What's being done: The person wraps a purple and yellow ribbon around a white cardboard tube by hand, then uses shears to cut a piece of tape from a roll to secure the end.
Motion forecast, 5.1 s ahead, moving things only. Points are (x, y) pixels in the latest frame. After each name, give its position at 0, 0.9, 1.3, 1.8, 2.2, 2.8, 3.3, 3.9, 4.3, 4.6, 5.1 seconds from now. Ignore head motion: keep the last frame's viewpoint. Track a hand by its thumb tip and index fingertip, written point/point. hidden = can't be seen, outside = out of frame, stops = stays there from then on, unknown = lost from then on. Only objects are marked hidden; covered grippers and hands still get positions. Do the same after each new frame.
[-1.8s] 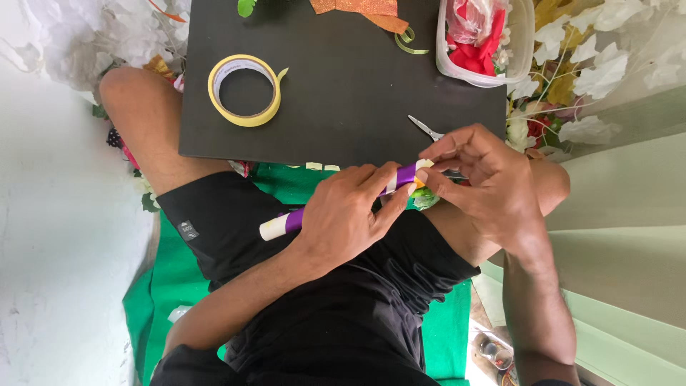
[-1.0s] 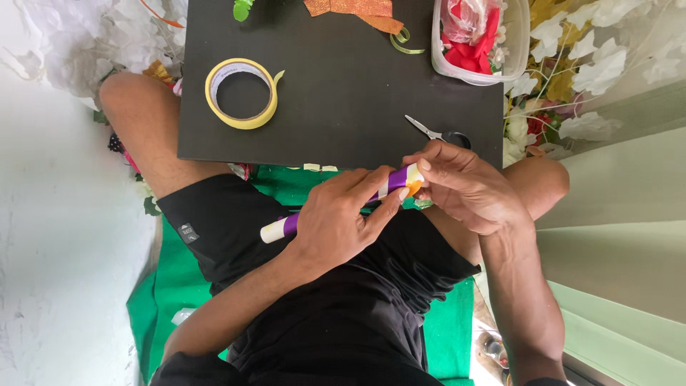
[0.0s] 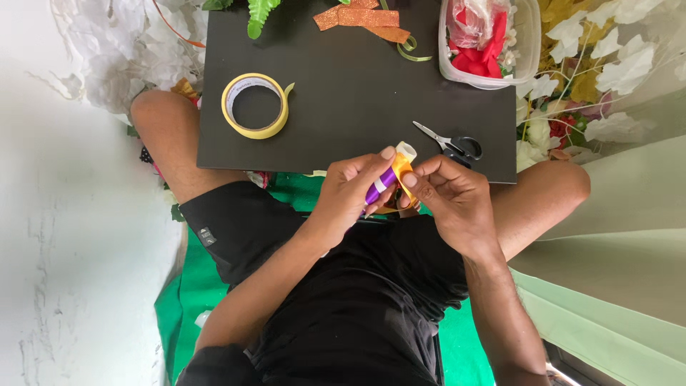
white cardboard tube with purple ribbon stripes: (377, 188) (369, 212) (372, 211) (383, 216) (388, 231) (379, 183) (392, 125) (381, 134) (374, 144) (381, 129) (371, 127)
yellow satin ribbon: (405, 177) (406, 181) (409, 180) (419, 185) (424, 196) (417, 157) (446, 109) (432, 111) (424, 123) (426, 118) (416, 116)
left hand: (392, 151)/(395, 181) (387, 147)/(400, 177) (389, 145)/(401, 174) (400, 147)/(412, 181) (409, 162)/(420, 200) (400, 128)/(405, 177) (396, 47)/(409, 112) (380, 54)/(396, 119) (370, 71)/(385, 130) (381, 64)/(401, 129) (363, 68)/(382, 125)
right hand: (404, 179)/(405, 183) (404, 176)/(408, 181) (406, 173)/(409, 181) (420, 173)/(424, 171) (424, 192)/(421, 198) (409, 146)/(405, 151) (427, 80)/(427, 96) (409, 92)/(411, 100) (401, 103)/(398, 108) (403, 93)/(397, 98) (391, 93)/(390, 103)

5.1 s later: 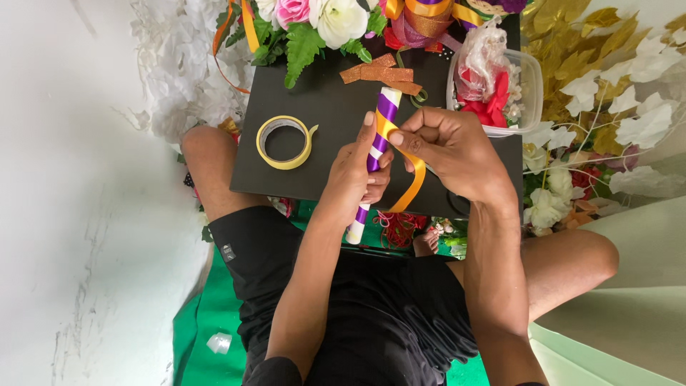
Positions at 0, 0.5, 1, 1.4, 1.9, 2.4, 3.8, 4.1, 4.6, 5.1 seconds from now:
white cardboard tube with purple ribbon stripes: (373, 164) (376, 173) (375, 176) (384, 165) (374, 163) (380, 168) (376, 161) (382, 169) (388, 163) (381, 152)
left hand: (367, 117)/(384, 163) (368, 118)/(383, 168) (367, 120)/(380, 172) (384, 128)/(401, 172) (371, 117)/(384, 167) (375, 117)/(383, 172) (369, 119)/(382, 169) (374, 123)/(384, 177) (385, 123)/(409, 172) (372, 117)/(388, 167)
right hand: (391, 138)/(391, 145) (395, 140)/(396, 148) (391, 143)/(382, 142) (396, 135)/(389, 137) (396, 139)/(396, 147) (398, 144)/(399, 148) (394, 142)/(397, 150) (397, 148)/(405, 152) (400, 141)/(396, 145) (398, 141)/(397, 146)

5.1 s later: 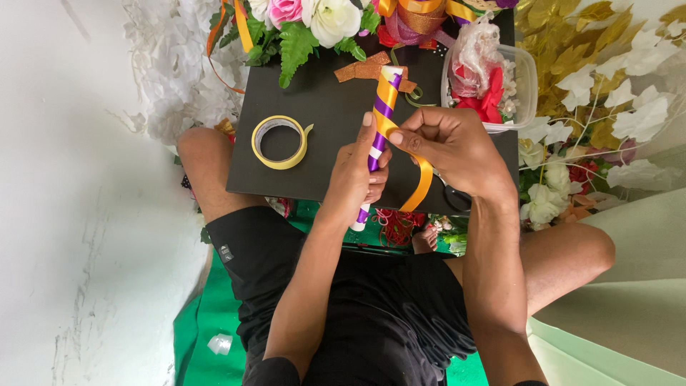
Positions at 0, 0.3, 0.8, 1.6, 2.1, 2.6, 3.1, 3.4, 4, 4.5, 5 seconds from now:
white cardboard tube with purple ribbon stripes: (376, 149) (374, 152) (378, 159) (383, 147) (373, 145) (379, 152) (384, 147) (383, 138) (376, 141) (382, 149) (390, 137)
yellow satin ribbon: (414, 155) (412, 156) (413, 158) (409, 152) (403, 153) (408, 159) (409, 152) (403, 149) (401, 152) (401, 157) (398, 133)
left hand: (367, 114)/(383, 164) (361, 118)/(379, 166) (364, 118)/(377, 172) (374, 120)/(388, 170) (356, 115)/(373, 166) (361, 123)/(375, 176) (368, 119)/(398, 175) (373, 120)/(385, 168) (358, 117)/(373, 168) (365, 124)/(378, 178) (377, 124)/(402, 172)

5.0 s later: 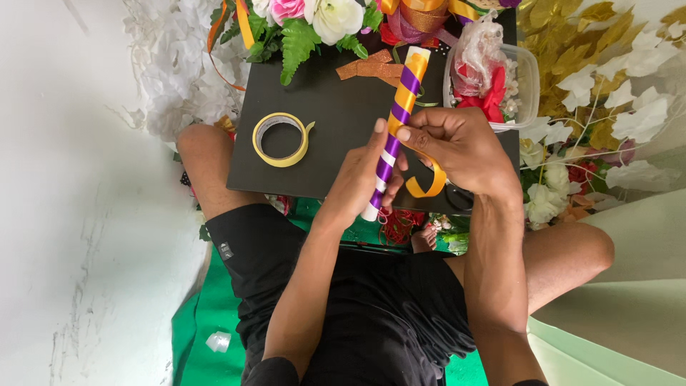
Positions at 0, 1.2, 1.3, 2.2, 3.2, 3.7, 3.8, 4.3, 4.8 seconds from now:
white cardboard tube with purple ribbon stripes: (393, 135) (387, 140) (385, 139) (377, 123) (386, 134) (392, 118) (388, 115) (386, 115) (388, 122)
yellow satin ribbon: (401, 131) (392, 145) (389, 144) (384, 132) (387, 146) (390, 130) (388, 130) (387, 134) (386, 141)
left hand: (380, 121)/(405, 170) (367, 121)/(380, 177) (365, 120)/(378, 175) (358, 114)/(377, 162) (367, 123)/(378, 176) (379, 124)/(393, 169) (374, 119)/(387, 168) (364, 116)/(378, 165) (367, 124)/(376, 174)
right hand: (393, 132)/(391, 141) (388, 148)/(389, 145) (390, 150)/(386, 135) (389, 140)/(387, 144) (387, 153)/(379, 147) (389, 135)/(387, 137) (385, 136)/(382, 138) (389, 144)/(390, 149) (383, 153)/(381, 140)

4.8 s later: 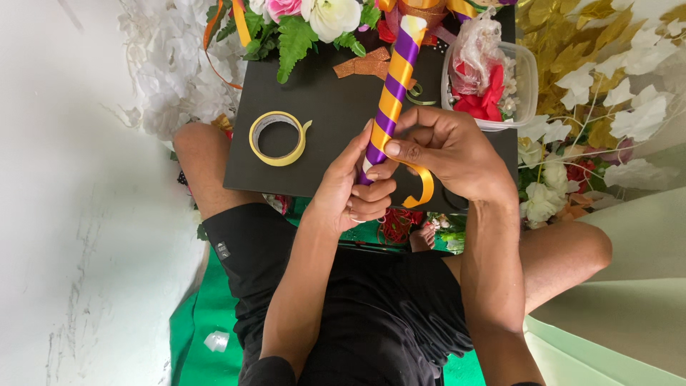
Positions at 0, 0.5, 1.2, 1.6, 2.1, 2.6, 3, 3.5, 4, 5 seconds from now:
white cardboard tube with purple ribbon stripes: (385, 120) (398, 110) (388, 100) (395, 104) (400, 104) (387, 94) (384, 99) (392, 103) (380, 122) (310, 104)
yellow satin ribbon: (383, 139) (392, 126) (388, 126) (392, 131) (391, 129) (385, 129) (381, 132) (385, 138) (381, 132) (321, 109)
left hand: (363, 122)/(372, 173) (378, 125)/(403, 172) (367, 109)/(379, 160) (372, 112)/(379, 169) (371, 111)/(403, 163) (365, 117)/(386, 165) (359, 116)/(376, 166) (366, 120)/(386, 176) (394, 156)/(387, 148) (340, 117)/(346, 115)
right hand: (379, 151)/(377, 138) (384, 134)/(379, 137) (392, 139)/(392, 146) (393, 144)/(398, 147) (395, 139)/(387, 138) (386, 141)/(386, 145) (388, 144)/(391, 149) (389, 151)/(384, 149) (385, 162)/(385, 159) (354, 124)/(350, 127)

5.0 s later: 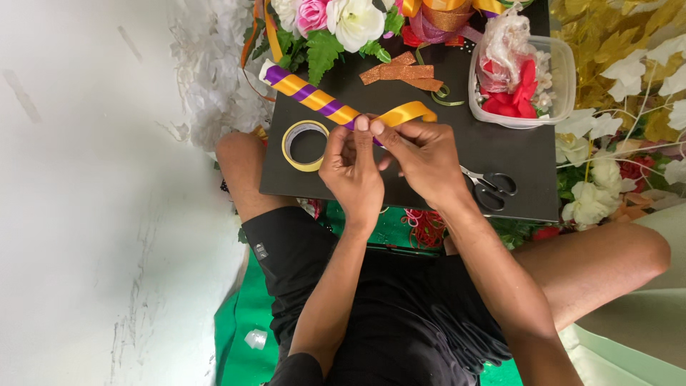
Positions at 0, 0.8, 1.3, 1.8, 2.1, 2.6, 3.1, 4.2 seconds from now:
white cardboard tube with purple ribbon stripes: (337, 112) (357, 129) (360, 132) (358, 136) (362, 136) (361, 139) (364, 140) (362, 149)
yellow satin ribbon: (347, 116) (370, 130) (372, 133) (373, 137) (376, 136) (375, 140) (377, 140) (376, 146)
left hand: (365, 123)/(371, 120) (358, 122)/(368, 138) (363, 123)/(374, 128) (372, 124)/(375, 130) (373, 121)/(378, 130) (379, 130)/(374, 129) (378, 127)/(381, 139) (385, 145)/(387, 144)
right hand: (379, 128)/(376, 132) (383, 126)/(397, 146) (396, 126)/(401, 136) (396, 126)/(399, 135) (403, 128)/(407, 135) (395, 128)/(400, 136) (400, 132)/(404, 133) (405, 132)/(409, 136)

